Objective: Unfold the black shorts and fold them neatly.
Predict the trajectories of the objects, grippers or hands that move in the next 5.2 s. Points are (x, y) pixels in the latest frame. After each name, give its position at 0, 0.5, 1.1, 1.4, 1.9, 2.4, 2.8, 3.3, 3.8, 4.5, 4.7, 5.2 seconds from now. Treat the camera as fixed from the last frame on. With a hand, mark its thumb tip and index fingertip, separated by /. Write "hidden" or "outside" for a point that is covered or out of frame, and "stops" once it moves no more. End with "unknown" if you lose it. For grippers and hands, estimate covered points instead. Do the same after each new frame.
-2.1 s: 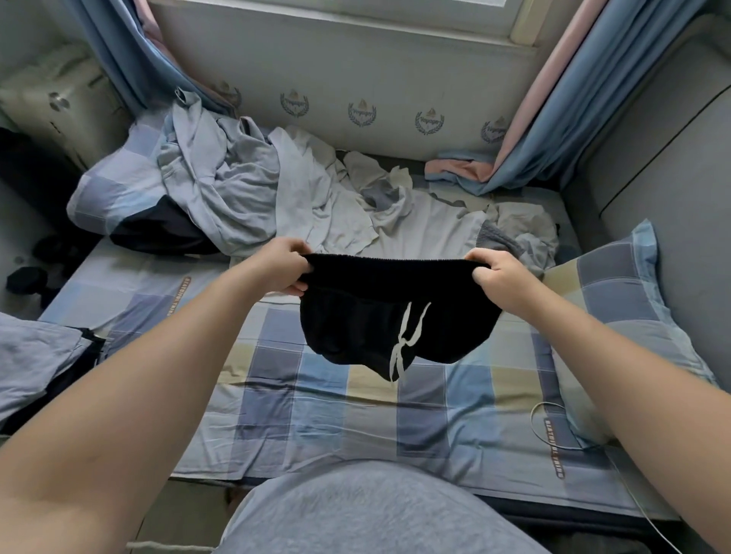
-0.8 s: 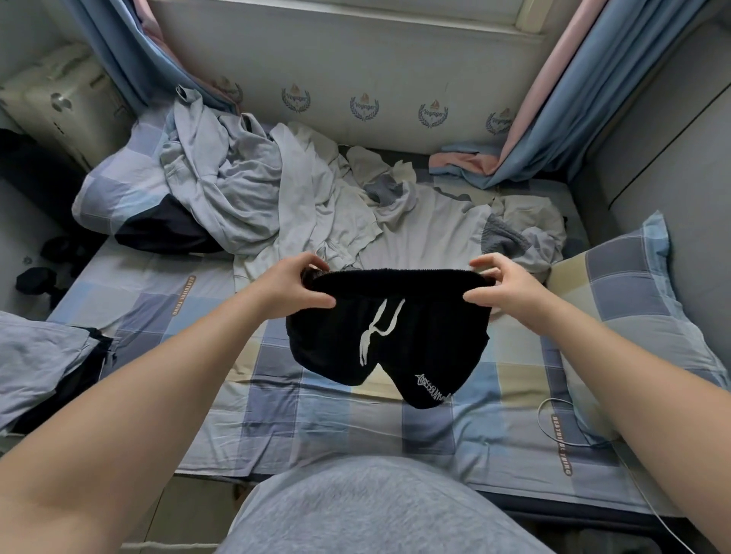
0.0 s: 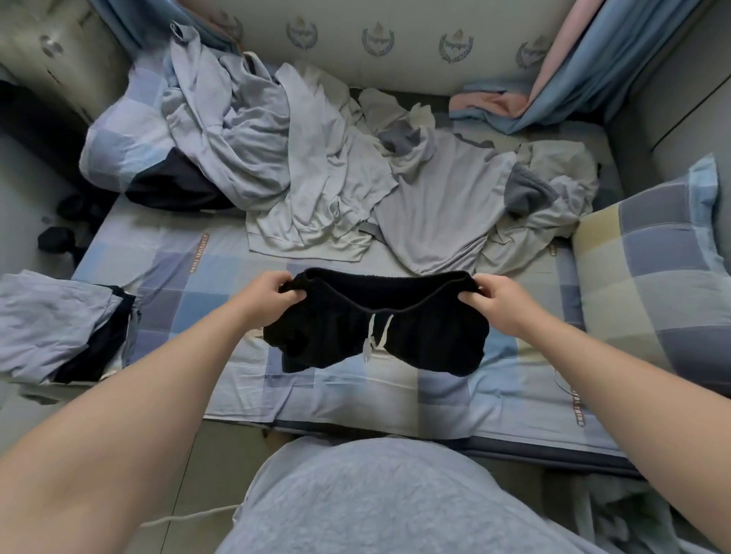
black drawstring shorts: (379, 326) (340, 323) (343, 335) (349, 336) (357, 346) (318, 336) (303, 335) stops
left hand: (305, 289)/(299, 296) (293, 250)/(290, 255) (307, 268)/(301, 266) (364, 286)/(366, 277) (403, 285)/(391, 287) (334, 281)/(338, 277) (290, 310)/(285, 294) (258, 359)/(258, 349) (266, 383)/(271, 382) (283, 358)/(290, 337) (280, 362)/(285, 339) (264, 371)/(261, 364)
right hand: (460, 295)/(466, 301) (404, 257)/(405, 261) (386, 274)/(395, 270) (387, 312)/(400, 308) (393, 368)/(396, 367) (329, 374)/(339, 375) (253, 382)/(253, 377) (318, 398)/(339, 367) (320, 399)/(321, 386) (306, 373)/(314, 349) (301, 378)/(310, 357) (303, 391)/(312, 390)

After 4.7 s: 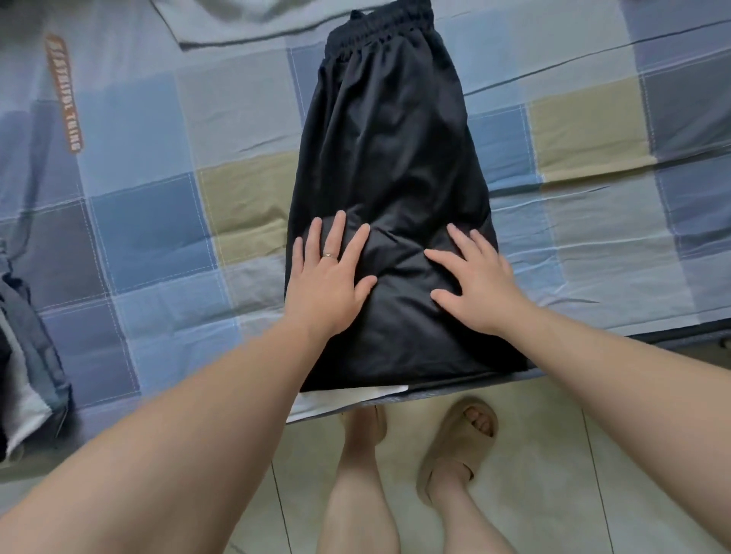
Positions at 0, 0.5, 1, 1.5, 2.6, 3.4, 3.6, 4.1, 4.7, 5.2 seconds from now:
black drawstring shorts: (394, 211) (399, 211) (416, 350) (394, 284) (407, 338) outside outside outside outside outside
left hand: (373, 276)/(361, 225) (351, 305)/(333, 291) (358, 501)/(337, 497) (258, 237)/(283, 243) (295, 302)/(288, 324) outside outside outside outside unknown
right hand: (431, 291)/(428, 244) (450, 317)/(456, 306) (543, 500)/(544, 481) (551, 198)/(532, 213) (490, 266)/(491, 259) outside outside outside outside unknown

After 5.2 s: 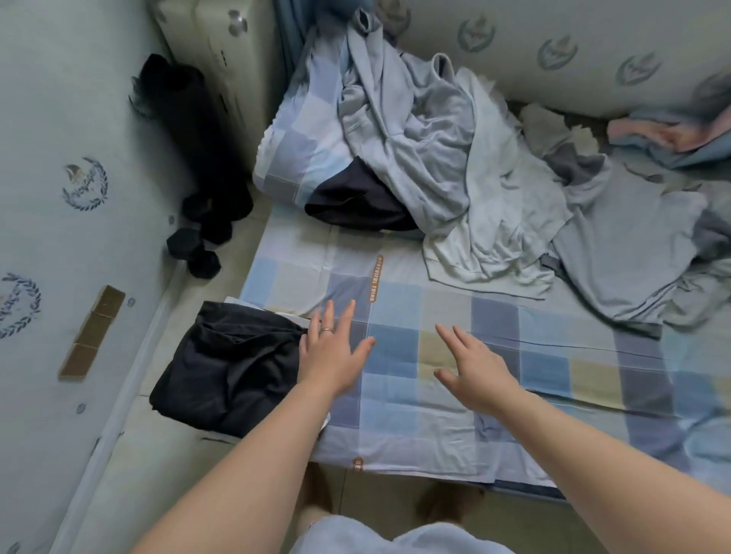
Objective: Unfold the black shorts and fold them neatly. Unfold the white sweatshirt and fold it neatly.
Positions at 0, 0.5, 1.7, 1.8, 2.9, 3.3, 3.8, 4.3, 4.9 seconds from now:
white sweatshirt: (508, 183) (508, 183) (505, 228) (505, 228) (592, 253) (619, 228) outside outside outside
left hand: (369, 335)/(350, 300) (587, 324)/(564, 284) (464, 273)/(463, 272) (466, 269)/(465, 269) outside outside outside unknown
right hand: (435, 365)/(439, 320) (653, 368)/(654, 321) (501, 278)/(503, 257) (499, 276)/(502, 258) (687, 261)/(674, 232) outside unknown

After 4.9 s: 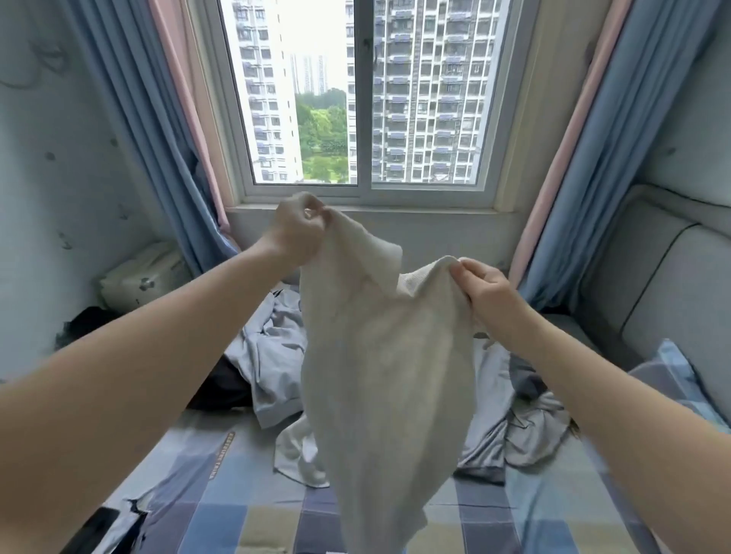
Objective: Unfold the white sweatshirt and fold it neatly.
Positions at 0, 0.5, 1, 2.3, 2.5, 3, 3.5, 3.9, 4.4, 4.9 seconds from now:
white sweatshirt: (386, 377) (456, 419) (408, 424) (466, 453) (451, 448) (408, 453) (469, 465) (452, 467) (434, 465) (488, 484)
left hand: (333, 212)/(329, 210) (407, 264)/(398, 273) (424, 321)/(416, 280) (463, 377)/(448, 395) (438, 326)/(446, 348) (413, 306)/(413, 328) (447, 403)/(443, 381) (428, 339)/(431, 361) (429, 392)/(426, 373) (428, 370)/(418, 386)
right hand: (444, 262)/(442, 282) (438, 330)/(447, 321) (466, 322)/(461, 329) (503, 331)/(495, 337) (540, 333)/(540, 326) (438, 419)/(442, 434) (468, 354)/(459, 374) (464, 414)/(467, 413) (469, 364)/(458, 381) (508, 368)/(516, 378)

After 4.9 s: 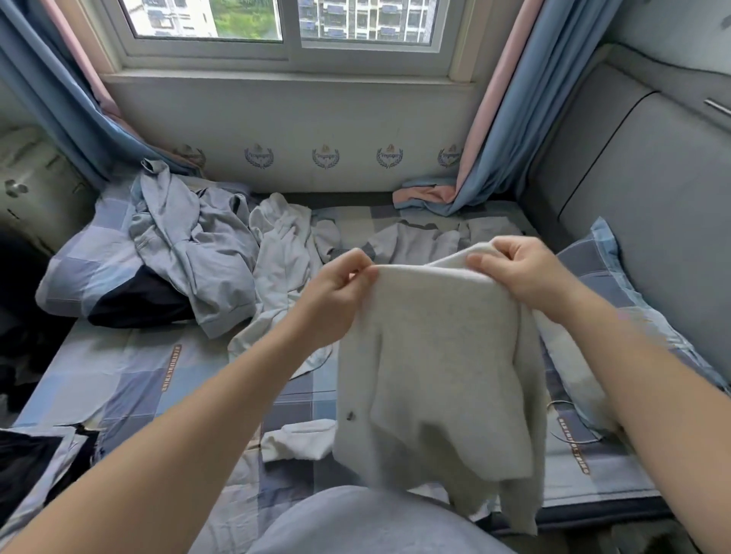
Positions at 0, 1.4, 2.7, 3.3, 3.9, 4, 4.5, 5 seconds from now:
white sweatshirt: (440, 377) (422, 363) (388, 362) (420, 361) (355, 359) (353, 363) (305, 367) (186, 319)
left hand: (376, 267)/(364, 286) (395, 306)/(393, 312) (365, 337)/(352, 325) (368, 287)/(355, 285) (242, 285)/(256, 290) (238, 286)/(251, 292) (227, 276)/(183, 253) (75, 198)/(44, 210)
right hand: (465, 257)/(473, 267) (455, 214)/(433, 233) (405, 261)/(401, 277) (441, 269)/(431, 273) (440, 266)/(442, 277) (430, 269)/(432, 284) (417, 260)/(428, 269) (364, 178)/(368, 199)

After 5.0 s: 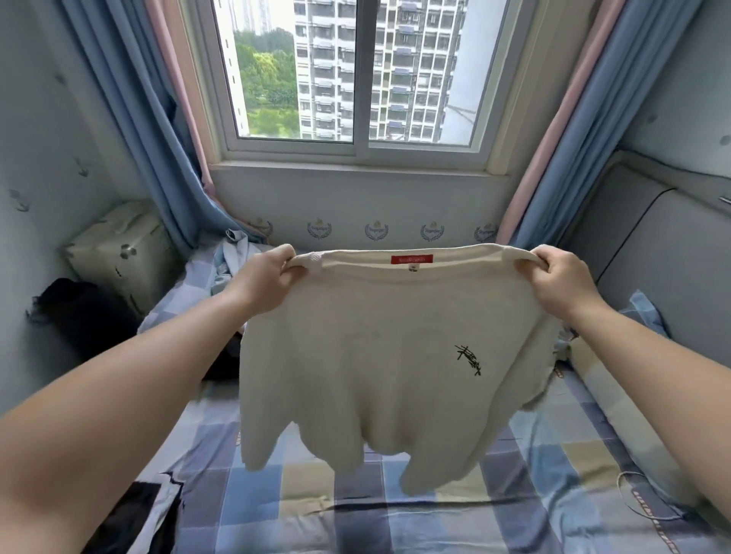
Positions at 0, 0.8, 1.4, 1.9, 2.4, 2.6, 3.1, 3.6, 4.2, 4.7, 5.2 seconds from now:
white sweatshirt: (391, 360) outside (438, 454) (378, 408) (382, 425) (382, 425) (383, 442) (386, 443) (391, 437) (398, 436) (429, 421)
left hand: (302, 266)/(287, 275) (305, 389)/(270, 442) (335, 304)/(319, 323) (326, 337)/(323, 345) (367, 388)/(359, 370) (394, 415)/(390, 395) (452, 452)/(443, 431) (457, 447)/(448, 426) (457, 458)/(453, 433) (454, 455)/(448, 427) (492, 418)/(481, 401)
right hand: (520, 258)/(522, 273) outside (529, 304)/(539, 314) (425, 337)/(428, 345) (420, 393)/(427, 374) (450, 418)/(458, 400) (466, 451)/(472, 452) (509, 442)/(512, 443) (509, 431)/(512, 441) (532, 431)/(536, 440) (578, 404)/(586, 411)

